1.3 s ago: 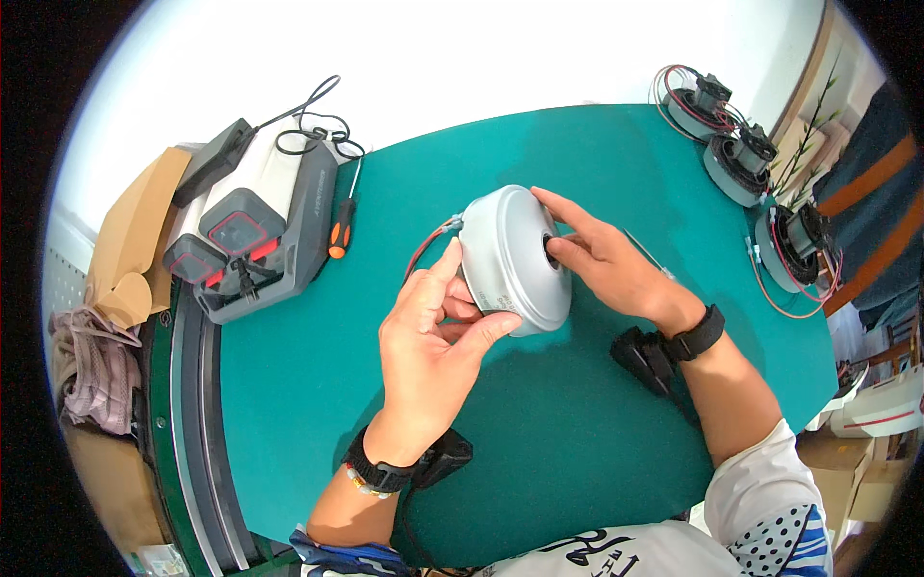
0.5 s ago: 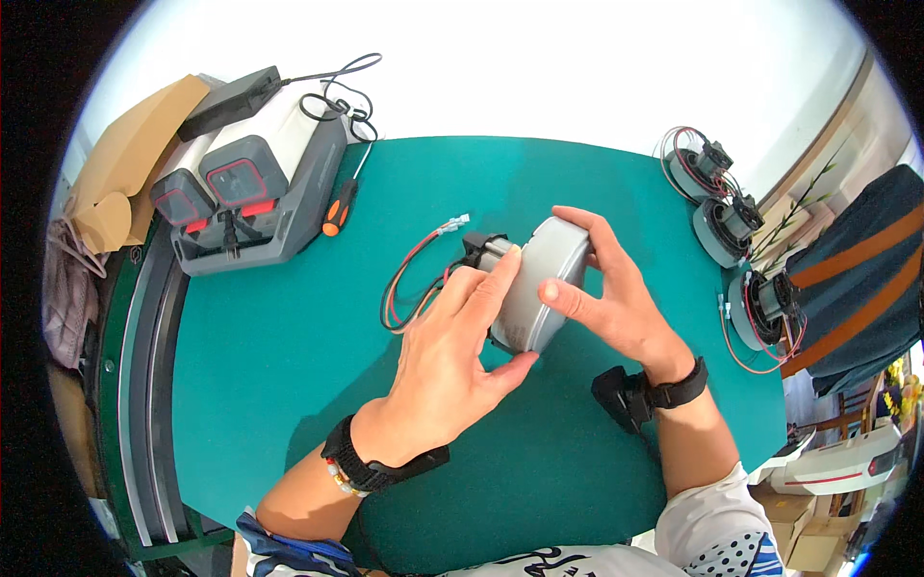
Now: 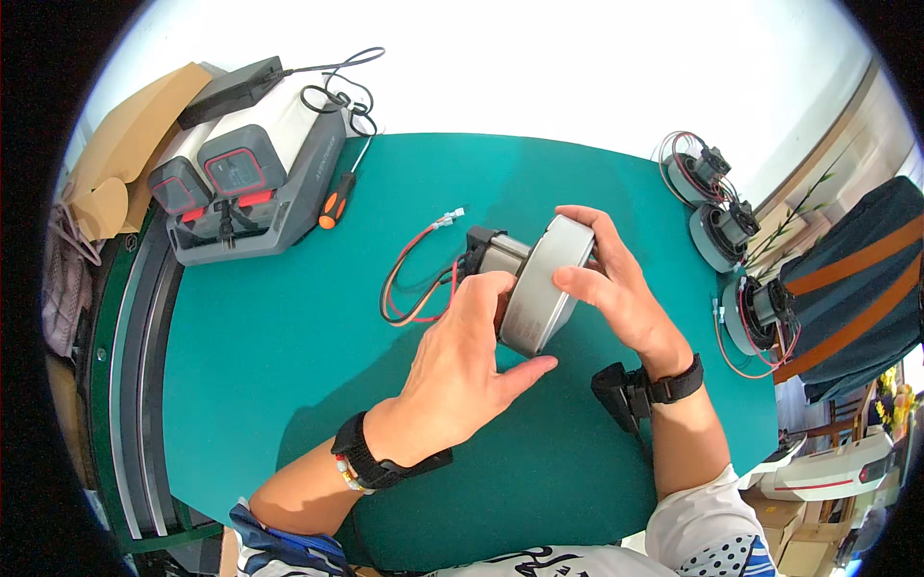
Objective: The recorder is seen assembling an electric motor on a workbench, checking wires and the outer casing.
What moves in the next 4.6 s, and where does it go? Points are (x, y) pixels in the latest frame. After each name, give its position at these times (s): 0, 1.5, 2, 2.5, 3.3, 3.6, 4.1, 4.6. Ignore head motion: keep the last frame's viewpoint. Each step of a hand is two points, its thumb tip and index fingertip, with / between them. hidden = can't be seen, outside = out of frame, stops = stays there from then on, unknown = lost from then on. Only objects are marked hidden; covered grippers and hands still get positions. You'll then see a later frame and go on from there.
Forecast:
silver and black electric motor with wires: (537, 280) (547, 287) (527, 279) (527, 283) (505, 304) stops
small clear-handled screwdriver: hidden hidden hidden hidden (638, 316) (661, 257) (668, 297) (619, 309)
left hand: (537, 359)/(512, 285) (534, 361)/(534, 285) (491, 299)/(498, 239) (516, 339)/(508, 258) (517, 384)/(479, 246) (513, 384)/(478, 247) (512, 390)/(474, 246) (510, 390)/(474, 247)
right hand: (554, 272)/(562, 216) (601, 236)/(558, 261) (571, 243)/(545, 235) (577, 238)/(550, 214) (642, 337)/(654, 319) (669, 278)/(685, 272) (640, 319)/(657, 300) (593, 328)/(614, 305)

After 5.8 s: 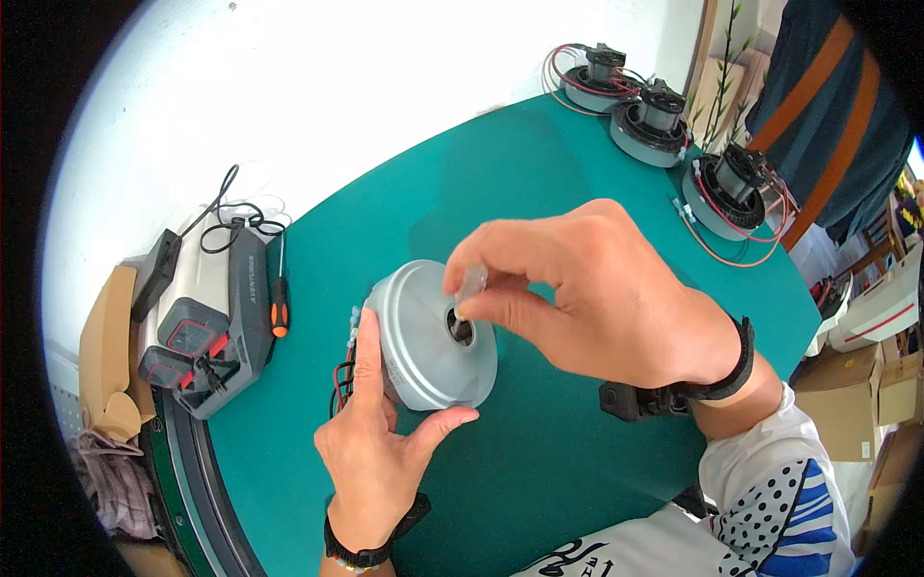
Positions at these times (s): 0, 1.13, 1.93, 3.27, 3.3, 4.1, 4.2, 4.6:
silver and black electric motor with wires: (424, 336) (427, 336) (420, 336) (422, 335) (423, 333) (423, 337) (425, 334) (453, 347)
small clear-handled screwdriver: (468, 290) (466, 309) (511, 218) (509, 230) stops
left hand: (472, 416)/(361, 311) (470, 415)/(366, 312) (474, 414)/(363, 310) (463, 395)/(355, 315) (461, 392)/(353, 316) (399, 357)/(368, 321) (423, 366)/(371, 316) (469, 408)/(426, 334)
right hand: (479, 305)/(468, 285) (481, 312)/(478, 296) (548, 241)/(531, 228) (438, 327)/(436, 257) (439, 322)/(438, 261) (454, 329)/(483, 279) (452, 326)/(454, 251) (436, 289)/(436, 277)

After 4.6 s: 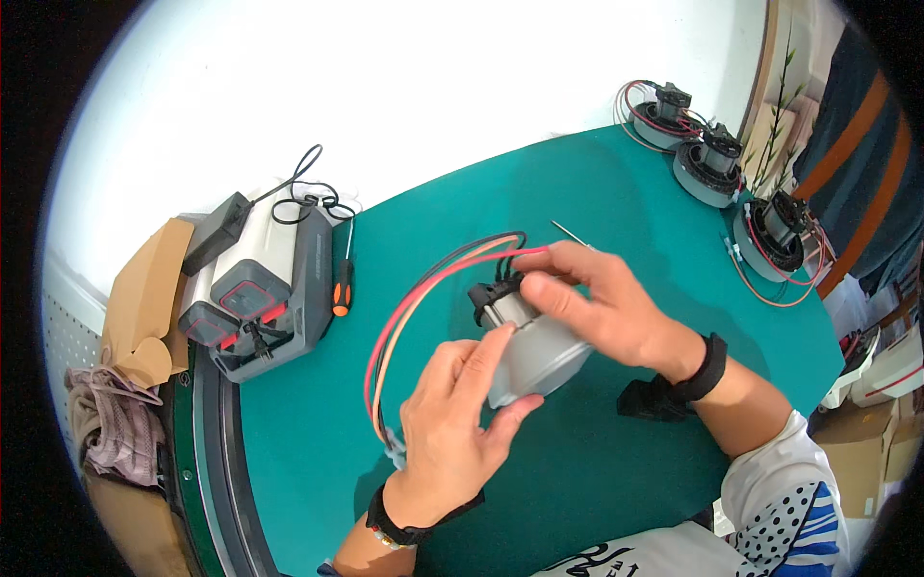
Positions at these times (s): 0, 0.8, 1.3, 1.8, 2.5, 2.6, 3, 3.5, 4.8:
silver and black electric motor with wires: (530, 342) (509, 327) (509, 354) (514, 367) (533, 369) (533, 379) (560, 386) (555, 397) (714, 376)
left hand: (531, 401)/(511, 325) (508, 389)/(467, 311) (366, 301)/(396, 344) (473, 363)/(468, 323) (523, 366)/(517, 352) (533, 377)/(514, 359) (563, 419)/(526, 379) (520, 436)/(500, 367) (509, 403)/(496, 379)
right hand: (528, 286)/(518, 278) (515, 331)/(536, 305) (515, 377)/(531, 340) (531, 393)/(537, 361) (539, 412)/(527, 274) (540, 436)/(521, 282) (561, 463)/(543, 317) (551, 454)/(532, 350) (701, 398)/(736, 334)

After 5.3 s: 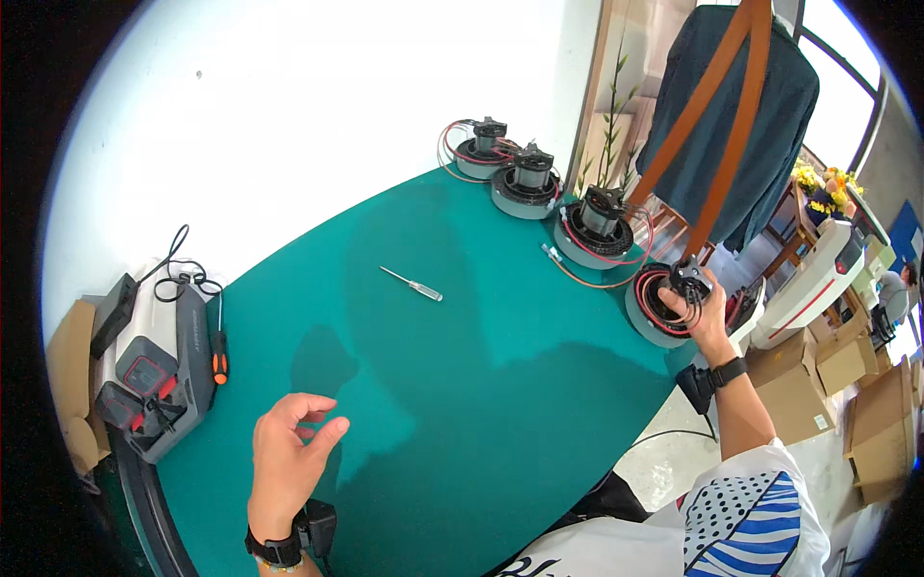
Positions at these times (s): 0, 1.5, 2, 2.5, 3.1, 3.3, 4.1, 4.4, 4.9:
left hand: (344, 423)/(329, 410) (270, 534)/(260, 523) outside outside outside outside outside outside outside
right hand: (662, 294)/(681, 279) (394, 456)/(385, 455) (389, 441)/(382, 442) (397, 430)/(388, 429) (397, 428)/(388, 425) (396, 426)/(387, 423) (371, 446)/(361, 446) (363, 446)/(352, 445) (356, 462)/(351, 468)

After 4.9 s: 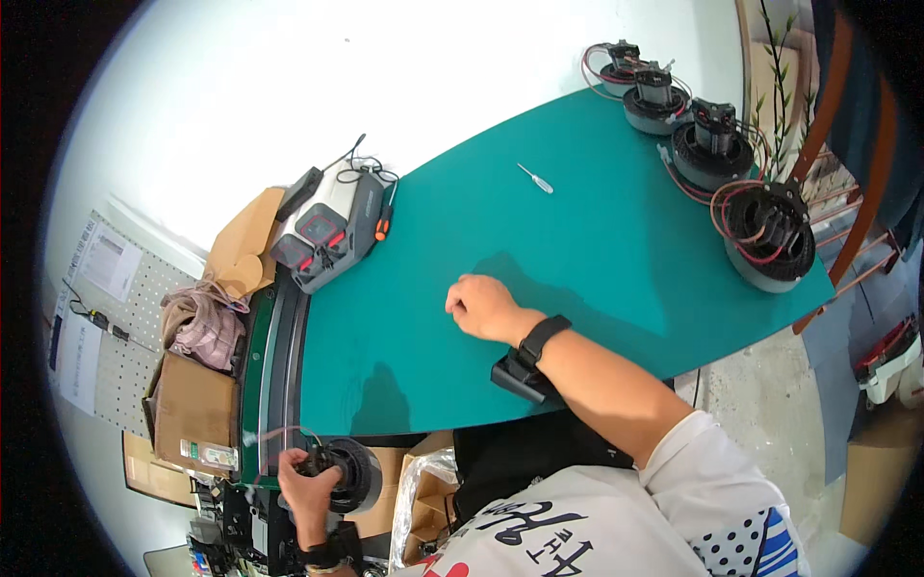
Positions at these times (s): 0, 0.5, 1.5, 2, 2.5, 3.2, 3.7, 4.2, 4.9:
silver and black electric motor with wires: (341, 473) (401, 285) (481, 232) (464, 232) (467, 233) (450, 232) (464, 247) (469, 250) (454, 244)
left hand: (331, 471)/(302, 455) (393, 283)/(357, 248) (493, 227)/(464, 196) (418, 230)/(410, 223) (437, 241)/(433, 238) (358, 235)/(346, 232) (371, 232)/(352, 220) (436, 252)/(429, 224) (370, 213)/(364, 195)
right hand: (457, 307)/(453, 313) (468, 262)/(467, 261) (535, 252)/(530, 241) (446, 152)/(444, 150) (436, 200)/(440, 188) (433, 220)/(434, 210) (437, 232)/(440, 227) (437, 227)/(439, 222) (435, 224)/(439, 218)

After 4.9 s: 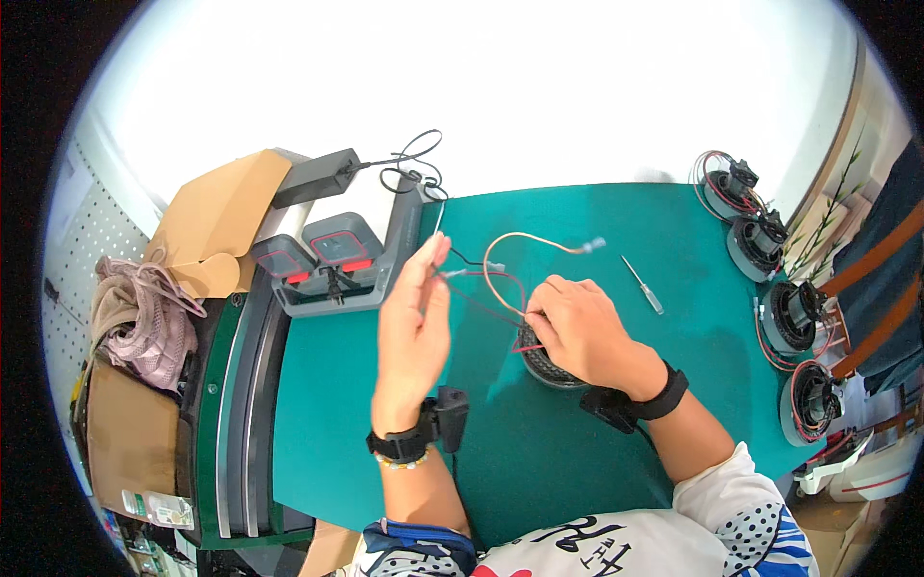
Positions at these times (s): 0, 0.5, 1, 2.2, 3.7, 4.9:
silver and black electric motor with wires: (553, 353) (546, 353) (547, 355) (546, 348) (547, 348) (564, 336)
left hand: (448, 279)/(440, 244) (305, 272)/(307, 238) (336, 286)/(362, 300) (503, 304)/(497, 283) (438, 282)/(441, 290) (516, 314)/(495, 335)
right hand: (533, 320)/(539, 313) (530, 320)/(534, 316) (532, 320)/(537, 318) (522, 322)/(526, 308) (504, 360)/(517, 331) (584, 263)/(590, 266)

